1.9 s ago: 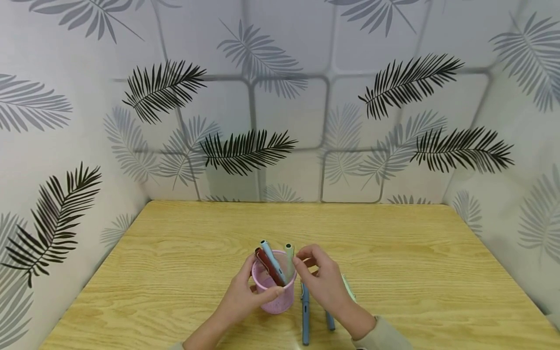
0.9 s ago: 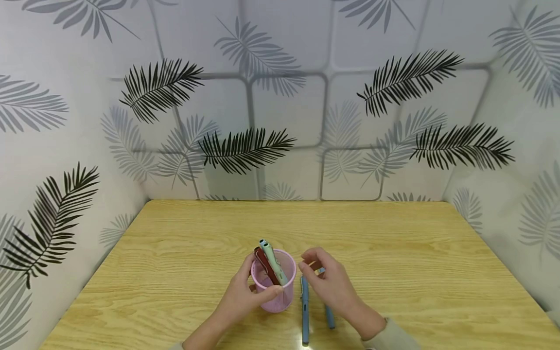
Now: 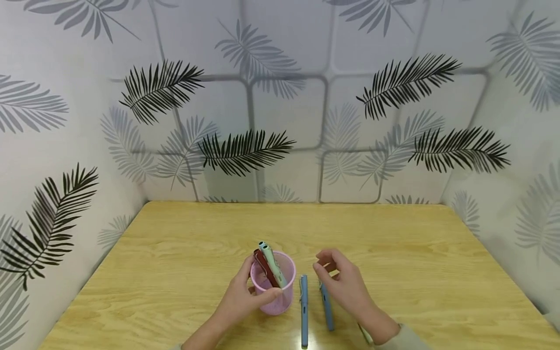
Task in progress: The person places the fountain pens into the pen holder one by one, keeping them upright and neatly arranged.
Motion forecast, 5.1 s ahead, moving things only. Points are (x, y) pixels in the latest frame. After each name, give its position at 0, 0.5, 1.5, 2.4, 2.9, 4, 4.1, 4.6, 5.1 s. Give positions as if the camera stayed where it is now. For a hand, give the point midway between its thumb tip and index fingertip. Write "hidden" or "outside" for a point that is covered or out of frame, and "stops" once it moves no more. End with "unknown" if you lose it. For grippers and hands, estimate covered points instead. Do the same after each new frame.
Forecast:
mint green fountain pen: (364, 331) (364, 331) (364, 331) (353, 308) (353, 308) (356, 298) (355, 296) (348, 285) (340, 275)
right hand: (314, 255) (325, 256) (340, 267) (339, 281) (338, 283) (341, 269) (340, 267) (336, 258) (332, 250)

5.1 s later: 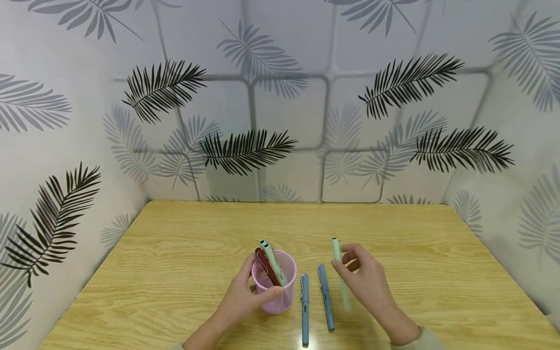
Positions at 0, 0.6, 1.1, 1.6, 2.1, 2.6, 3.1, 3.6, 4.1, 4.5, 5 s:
mint green fountain pen: (341, 274) (327, 263) (312, 255) (298, 248) (286, 262) (280, 274) (283, 274) (288, 275) stops
right hand: (333, 250) (322, 241) (310, 236) (300, 232) (286, 243) (280, 254) (287, 252) (301, 251) (311, 253) (313, 257) (316, 266)

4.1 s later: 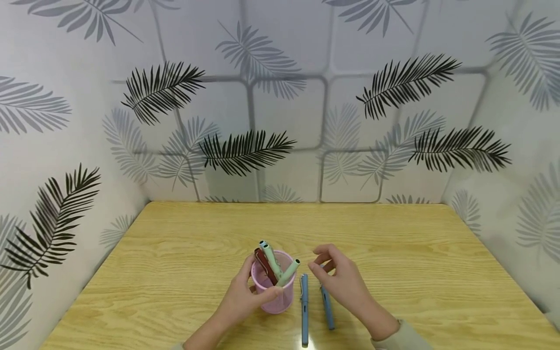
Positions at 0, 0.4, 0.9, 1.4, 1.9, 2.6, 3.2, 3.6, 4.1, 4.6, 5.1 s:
slate blue fountain pen: (326, 299) (326, 299) (326, 299) (324, 295) (326, 294) (328, 284) (328, 267) (324, 257) (318, 250) (300, 256) (293, 262)
right hand: (310, 253) (312, 257) (315, 266) (317, 272) (319, 276) (320, 263) (323, 248) (323, 244) (318, 241) (303, 244) (295, 252)

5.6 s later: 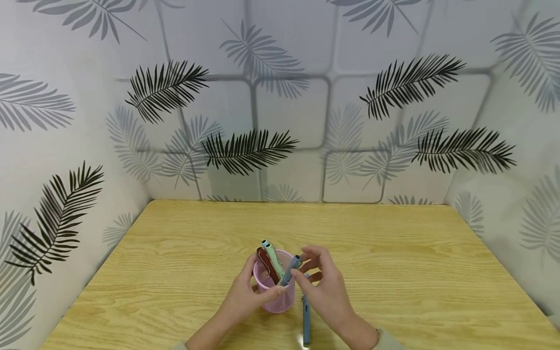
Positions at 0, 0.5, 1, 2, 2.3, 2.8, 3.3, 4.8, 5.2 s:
slate blue fountain pen: (306, 310) (306, 310) (306, 310) (306, 310) (306, 310) (306, 310) (317, 310) (325, 296) (323, 290)
right hand: (296, 254) (301, 254) (306, 251) (303, 264) (303, 269) (303, 275) (305, 281) (314, 266) (314, 262)

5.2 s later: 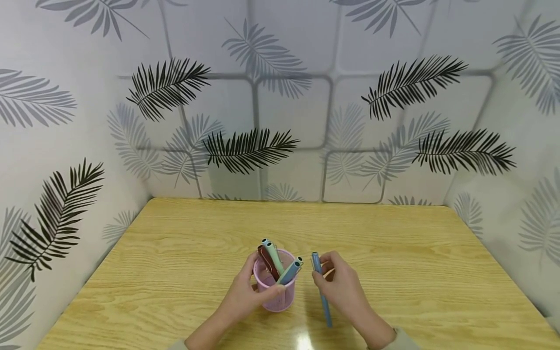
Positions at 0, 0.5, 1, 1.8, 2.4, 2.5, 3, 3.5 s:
slate blue fountain pen: (323, 290) (315, 284) (306, 278) (292, 268) (282, 275) (279, 279) stops
right hand: (314, 261) (310, 260) (306, 256) (296, 252) (287, 262) (288, 261) (297, 260) (306, 258)

